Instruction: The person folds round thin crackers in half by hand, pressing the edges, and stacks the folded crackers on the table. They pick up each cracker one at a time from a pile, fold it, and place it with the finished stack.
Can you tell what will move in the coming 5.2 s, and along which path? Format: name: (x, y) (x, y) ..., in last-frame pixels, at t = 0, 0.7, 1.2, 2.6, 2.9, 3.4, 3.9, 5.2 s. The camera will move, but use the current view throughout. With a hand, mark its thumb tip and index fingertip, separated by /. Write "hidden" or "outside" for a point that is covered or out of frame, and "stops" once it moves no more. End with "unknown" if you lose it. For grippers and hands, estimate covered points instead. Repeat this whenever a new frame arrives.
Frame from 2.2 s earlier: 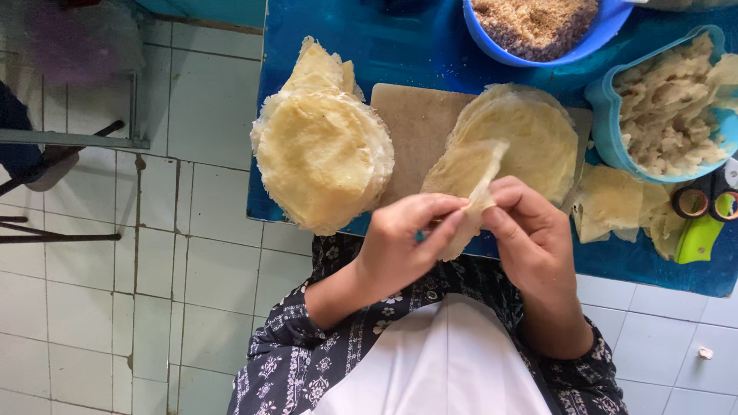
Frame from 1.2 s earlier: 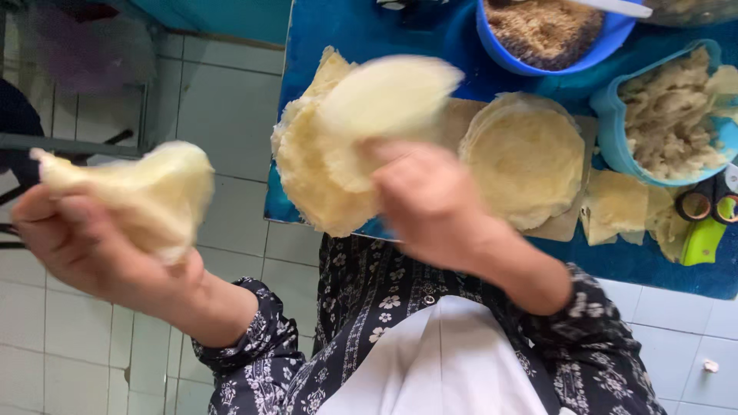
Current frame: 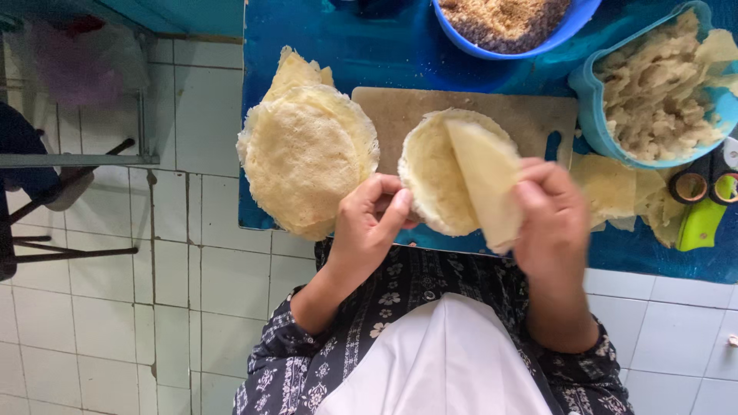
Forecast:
thin round cracker sheet: (487, 179) (422, 182) (415, 190) (396, 184) (403, 206) (387, 217) (77, 242) (286, 168)
thin round cracker sheet: hidden hidden hidden hidden (447, 202) (475, 206) (461, 106) hidden
thin round cracker sheet: hidden hidden hidden hidden hidden hidden (408, 194) (445, 162)
left hand: (407, 194)/(411, 194) (429, 203)/(427, 197) (424, 211)/(424, 205) (416, 208)/(407, 179) (403, 201)/(407, 185) (346, 204)/(355, 189) (95, 257)/(60, 225) (420, 213)/(419, 208)
right hand: (524, 182)/(514, 183) (448, 220)/(451, 183) (444, 208)/(453, 179) (441, 206)/(436, 203) (475, 185)/(468, 181) (517, 181)/(499, 167) (479, 114)/(474, 99) (444, 193)/(448, 186)

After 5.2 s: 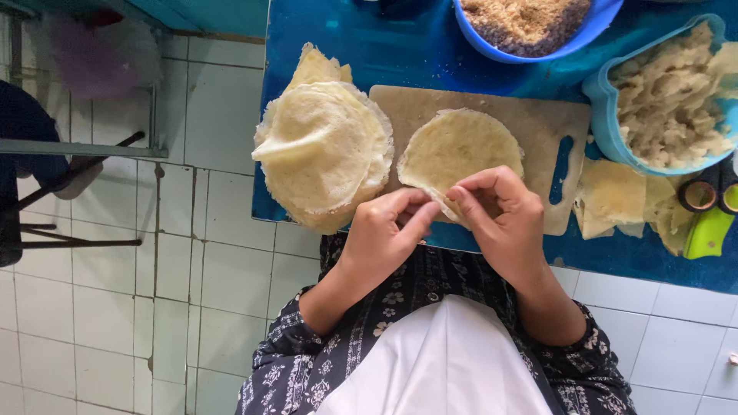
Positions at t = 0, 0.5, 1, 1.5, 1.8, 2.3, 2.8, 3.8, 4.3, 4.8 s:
thin round cracker sheet: (461, 159) (471, 159) (464, 158) (463, 159) (463, 175) (470, 180) (466, 184) (393, 178) (309, 145) (309, 145)
thin round cracker sheet: hidden hidden hidden hidden hidden hidden hidden (548, 173) (487, 175) (431, 184)
left hand: (434, 209)/(432, 204) (426, 200)/(430, 199) (438, 215)/(442, 208) (412, 193)/(408, 199) (416, 193)/(422, 194) (438, 218)/(438, 214) (442, 202)/(446, 175) (303, 169)/(321, 152) (358, 192)/(359, 157) (413, 207)/(417, 167)
right hand: (458, 190)/(462, 184) (451, 210)/(447, 201) (448, 209)/(450, 197) (434, 201)/(437, 196) (441, 229)/(441, 220) (464, 211)/(460, 207) (465, 208)/(461, 207) (611, 168)/(590, 135) (492, 175)/(497, 170) (437, 203)/(432, 198)

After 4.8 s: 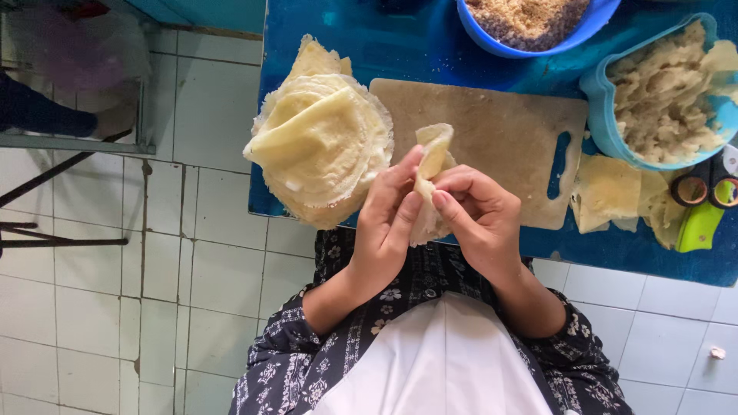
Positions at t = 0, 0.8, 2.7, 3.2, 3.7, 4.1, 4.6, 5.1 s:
thin round cracker sheet: (430, 179) (435, 183) (294, 126) (330, 146) (330, 146) (330, 146) (330, 146) hidden
stack of round cracker sheets: hidden hidden hidden hidden outside (516, 143) (512, 145) (573, 147)
thin round cracker sheet: hidden hidden hidden hidden hidden hidden (451, 162) (328, 131)
left hand: (416, 199)/(420, 159) (377, 183)/(396, 174) (327, 181)/(315, 160) outside outside (501, 149)/(499, 116) (427, 165)/(428, 156) (310, 135)/(269, 100)
right hand: (439, 196)/(434, 191) (478, 174)/(473, 164) unknown

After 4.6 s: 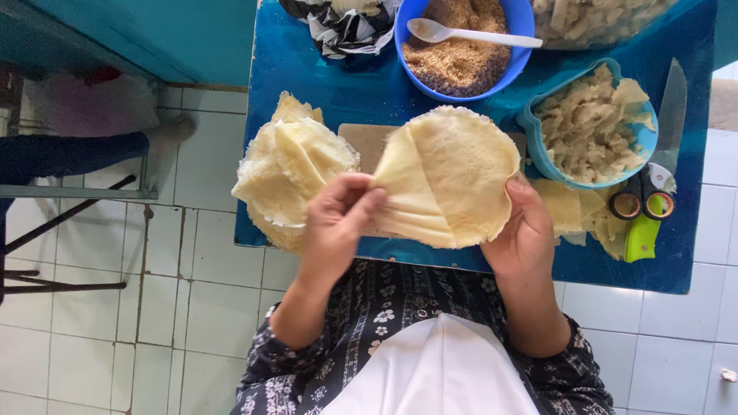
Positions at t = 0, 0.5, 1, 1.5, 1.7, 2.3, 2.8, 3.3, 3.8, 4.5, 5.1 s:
stack of round cracker sheets: (459, 173) (508, 172) (443, 177) (453, 184) (479, 184) (528, 162) (456, 165) (456, 165) (456, 165) (456, 165) (451, 170)
thin round cracker sheet: (406, 190) (297, 169) (297, 169) (297, 169) (297, 169) (297, 169) (297, 169) (297, 169) (297, 169) hidden hidden
thin round cracker sheet: hidden hidden hidden (411, 189) (402, 192) (372, 194) (414, 194) (417, 221) (367, 241) (241, 190) (296, 181)
thin round cracker sheet: hidden hidden hidden hidden hidden hidden hidden (466, 209) (467, 222) (346, 131) hidden
left hand: (380, 193)/(381, 186) (276, 172)/(238, 146) (441, 219)/(422, 194) (371, 193)/(378, 191) (344, 193)/(357, 188) (355, 212)/(362, 207) (410, 230)/(418, 225) (362, 209)/(373, 207) (291, 212)/(301, 206) (197, 168)/(182, 163) (245, 139)/(228, 118)
right hand: (513, 185)/(492, 152) (550, 190)/(543, 178) (447, 222)/(449, 208) (498, 195)/(474, 167) (521, 190)/(497, 163) (517, 201)/(517, 185) (436, 220)/(436, 211) (512, 192)/(505, 191) (539, 201)/(525, 193) (368, 188)/(370, 181) (434, 202)/(437, 197)

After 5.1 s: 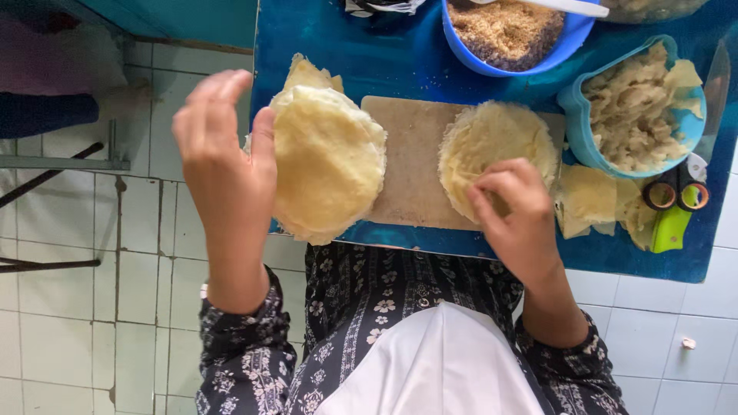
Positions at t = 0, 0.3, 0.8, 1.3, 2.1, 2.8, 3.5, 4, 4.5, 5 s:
stack of round cracker sheets: (498, 156) (497, 159) (526, 166) (538, 199) (505, 194) (571, 192) (482, 206) (478, 208) (463, 212) (474, 220)
thin round cracker sheet: hidden hidden hidden hidden (434, 194) (279, 130) (285, 139) stops
left hand: (273, 114)/(255, 87) (443, 192)/(438, 168) (505, 214)/(513, 193) (514, 208)/(512, 182) (404, 187)/(415, 180) (302, 157)/(247, 123) (433, 229)/(443, 227) (451, 242)/(445, 227) (427, 235)/(419, 226) (419, 218)/(426, 210)
right hand: (475, 190)/(480, 185) (508, 182)/(507, 184) (522, 202)/(547, 175) (511, 243)/(527, 230) (557, 211)/(529, 173) (580, 232)/(595, 224) (451, 254)/(470, 232) (470, 237)/(464, 236) (492, 220)/(483, 207) (485, 227)/(479, 219)

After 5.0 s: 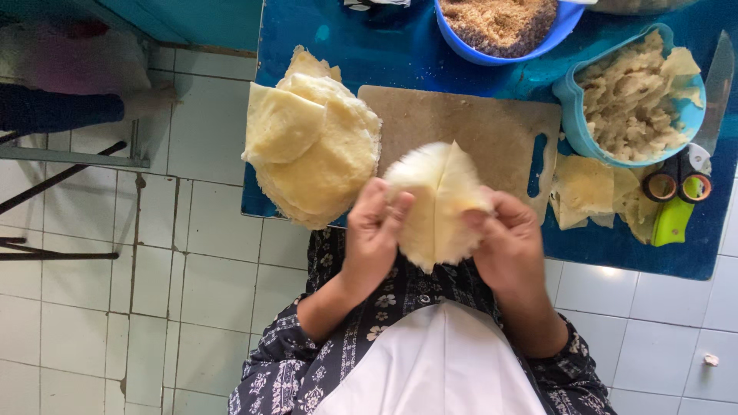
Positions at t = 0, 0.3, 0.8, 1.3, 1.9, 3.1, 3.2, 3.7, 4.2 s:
stack of round cracker sheets: (461, 202) (501, 198) (539, 143) (507, 129) stops
thin round cracker sheet: (415, 202) (414, 199) (400, 179) (440, 193) (441, 201) stops
left hand: (407, 199)/(416, 193) (367, 188)/(390, 177) (377, 195)/(387, 179) (446, 234)/(448, 217) (416, 209)/(409, 187) (444, 229)/(421, 181) (443, 227)/(421, 181) (443, 228)/(436, 220) (437, 226)/(428, 215)
right hand: (474, 210)/(468, 202) (551, 191)/(533, 178) (525, 174)/(539, 155) (482, 198)/(476, 186) (464, 227)/(460, 212) (455, 222)/(460, 216) (456, 222)/(459, 218) (459, 221)/(457, 221) (454, 216)/(456, 205)

